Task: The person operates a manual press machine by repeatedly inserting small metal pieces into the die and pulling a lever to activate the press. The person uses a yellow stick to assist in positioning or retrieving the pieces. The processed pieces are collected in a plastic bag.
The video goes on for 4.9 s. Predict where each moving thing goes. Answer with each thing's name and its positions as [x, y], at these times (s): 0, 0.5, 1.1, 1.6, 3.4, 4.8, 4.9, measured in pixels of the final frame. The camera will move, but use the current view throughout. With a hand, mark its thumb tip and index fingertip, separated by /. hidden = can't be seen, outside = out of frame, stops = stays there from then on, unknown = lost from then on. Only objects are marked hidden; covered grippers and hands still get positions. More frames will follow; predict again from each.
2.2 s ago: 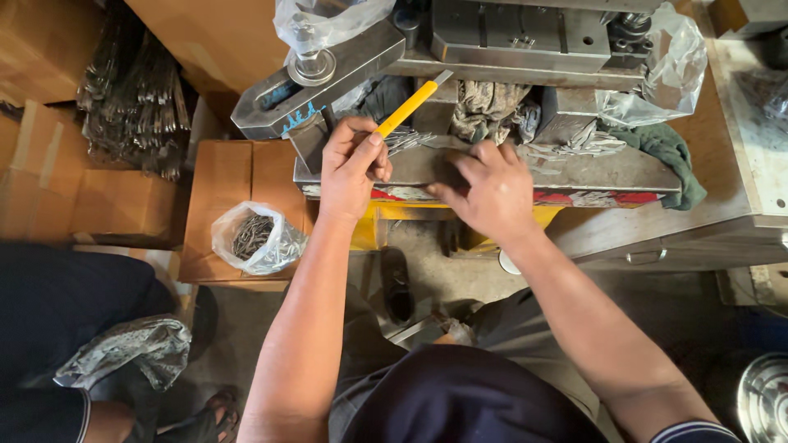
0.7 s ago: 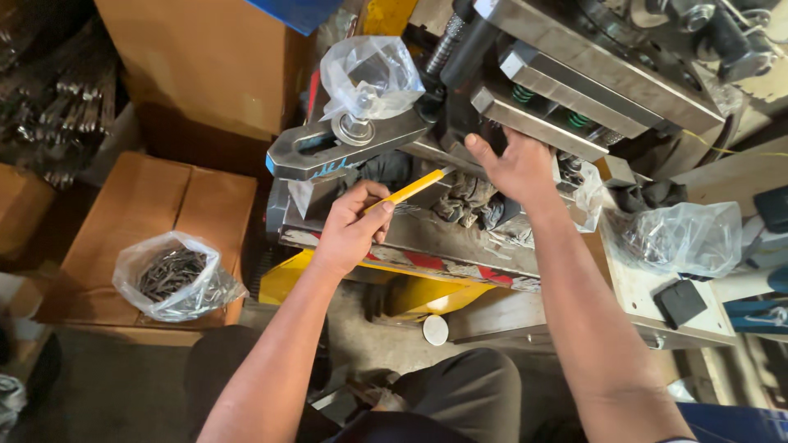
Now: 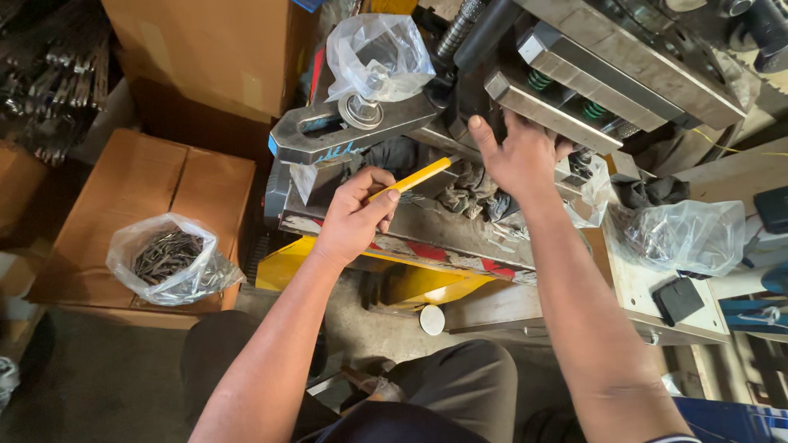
yellow stick with metal tip: [415, 178] [415, 180] [414, 181] [416, 180] hidden [458, 112] [464, 122]
left hand: [397, 194]/[396, 192] [397, 196]/[396, 192] [387, 200]/[387, 196] [382, 191]/[383, 186] [491, 237]/[489, 232] [432, 125]/[428, 122] [437, 130]/[434, 127]
right hand: [474, 124]/[504, 98] [480, 138]/[513, 98] [468, 161]/[504, 99] [493, 234]/[497, 223] unknown

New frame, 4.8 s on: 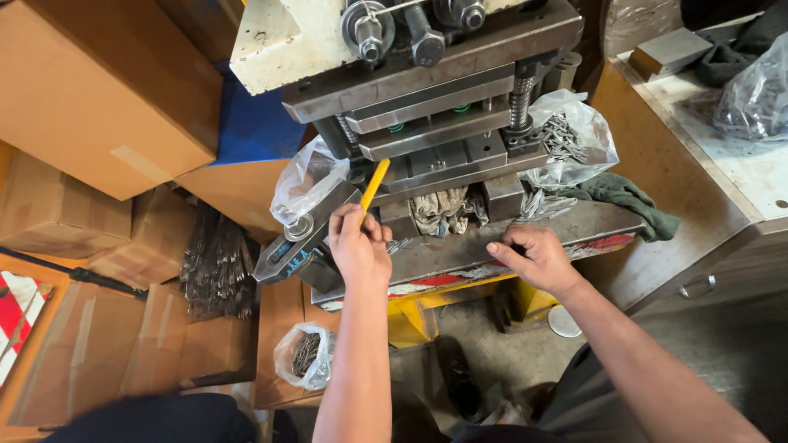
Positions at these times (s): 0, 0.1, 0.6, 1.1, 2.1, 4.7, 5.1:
yellow stick with metal tip: [374, 183] [383, 187] [390, 170] [393, 173] [394, 248] hidden [429, 212]
left hand: [360, 207]/[356, 207] [364, 209]/[361, 209] [370, 185]/[365, 183] [376, 194]/[370, 194] [372, 262]/[369, 262] [468, 230]/[464, 224] [405, 237]/[403, 234]
right hand: [491, 249]/[509, 254] [490, 249]/[508, 255] [488, 250]/[506, 256] [486, 249]/[503, 254] [384, 213]/[386, 164] [444, 187]/[462, 150] [429, 161]/[444, 120]

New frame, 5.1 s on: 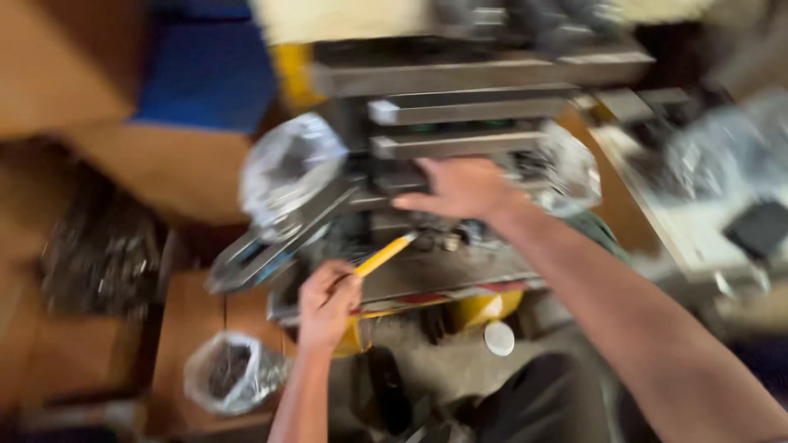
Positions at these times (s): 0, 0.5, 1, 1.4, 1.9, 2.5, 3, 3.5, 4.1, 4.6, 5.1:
yellow stick with metal tip: [383, 255] [348, 268] [351, 262] [345, 258] [341, 259] [345, 258] [348, 255] [348, 255] [353, 255] [348, 259] [347, 263]
small thin metal piece: hidden hidden hidden hidden hidden hidden hidden hidden [430, 250] [400, 175] hidden
left hand: [355, 280]/[353, 277] [331, 289]/[329, 290] [333, 282]/[330, 284] [319, 284]/[316, 285] [310, 281]/[307, 283] [314, 282]/[310, 282] [318, 280]/[316, 279] [324, 275]/[322, 278] [329, 274]/[327, 278] stops
right hand: [400, 207]/[412, 164] [379, 213]/[372, 143] [385, 204]/[386, 136] [378, 206]/[374, 139] [391, 260]/[390, 253] [393, 298]/[396, 270] [401, 303]/[394, 289] [407, 283]/[408, 275] [418, 253]/[415, 242] [412, 189]/[413, 177] [380, 171]/[387, 136]

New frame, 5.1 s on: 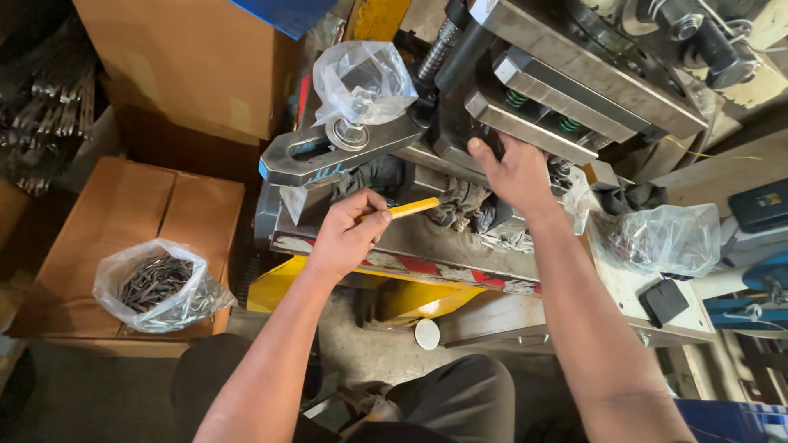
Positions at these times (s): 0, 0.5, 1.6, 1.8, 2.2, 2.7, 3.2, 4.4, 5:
right hand: [474, 144]/[487, 119] [465, 145]/[485, 112] [465, 142]/[490, 121] [464, 144]/[488, 114] [466, 146]/[483, 117] [470, 171]/[497, 116] [476, 158]/[495, 116] [471, 169]/[493, 123] [469, 172]/[487, 131]

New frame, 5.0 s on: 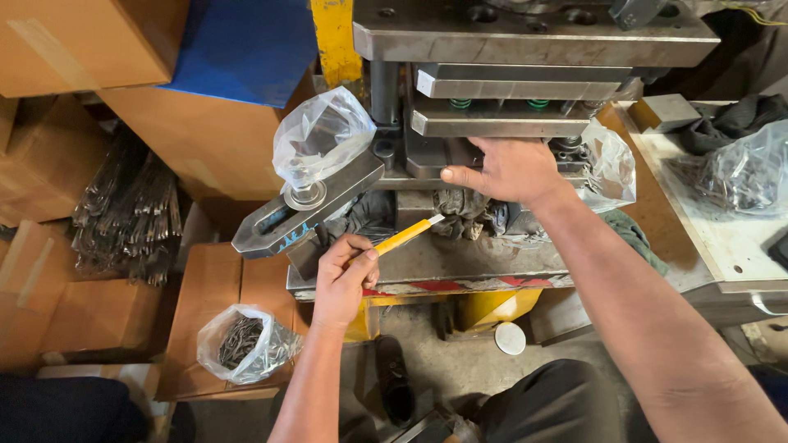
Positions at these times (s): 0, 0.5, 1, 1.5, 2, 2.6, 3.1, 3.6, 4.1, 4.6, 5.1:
yellow stick with metal tip: [403, 236] [397, 237] [395, 218] [435, 147] [436, 137] [373, 230] [385, 240] [389, 242] [391, 240] stops
left hand: [372, 253]/[371, 250] [371, 254]/[369, 257] [371, 241]/[369, 241] [422, 157]/[419, 156] [417, 142]/[418, 142] [346, 252]/[343, 250] [362, 259]/[359, 261] stops
right hand: [445, 179]/[461, 127] [437, 179]/[458, 109] [444, 179]/[454, 111] [439, 189]/[454, 122] [438, 179]/[458, 121] [434, 177]/[449, 112] [436, 182]/[458, 116] [471, 136]/[473, 119] [461, 121]/[464, 109] [451, 163]/[464, 121] [435, 188]/[464, 126]

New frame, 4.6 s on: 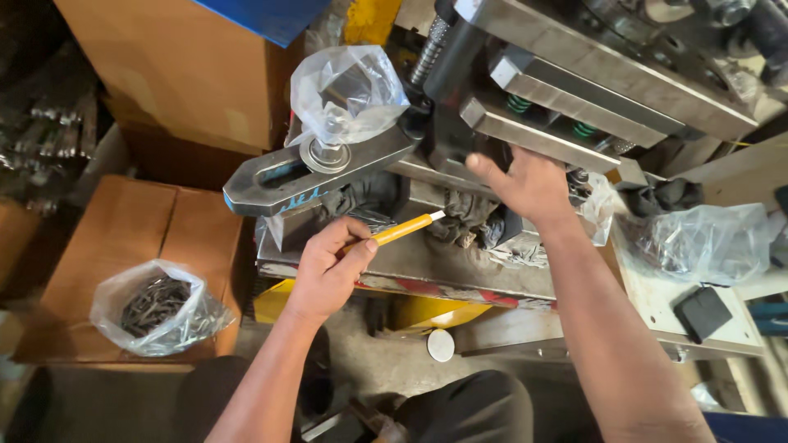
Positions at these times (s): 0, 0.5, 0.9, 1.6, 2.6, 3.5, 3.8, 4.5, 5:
yellow stick with metal tip: [401, 230] [403, 232] [478, 182] [510, 169] [408, 229] [473, 181] [489, 164] [509, 184] [395, 233]
left hand: [372, 246]/[368, 249] [367, 248]/[365, 248] [442, 203]/[440, 200] [484, 179]/[480, 177] [372, 242]/[372, 238] [441, 203]/[438, 200] [467, 169]/[465, 166] [481, 191]/[478, 187] [356, 242]/[355, 237]
right hand: [475, 166]/[494, 127] [453, 188]/[494, 132] [499, 260]/[499, 252] [499, 269]/[500, 261] [543, 218]/[542, 196] [554, 264]/[551, 256] [557, 269]/[553, 259] [548, 267]/[547, 258] [510, 228]/[546, 180]

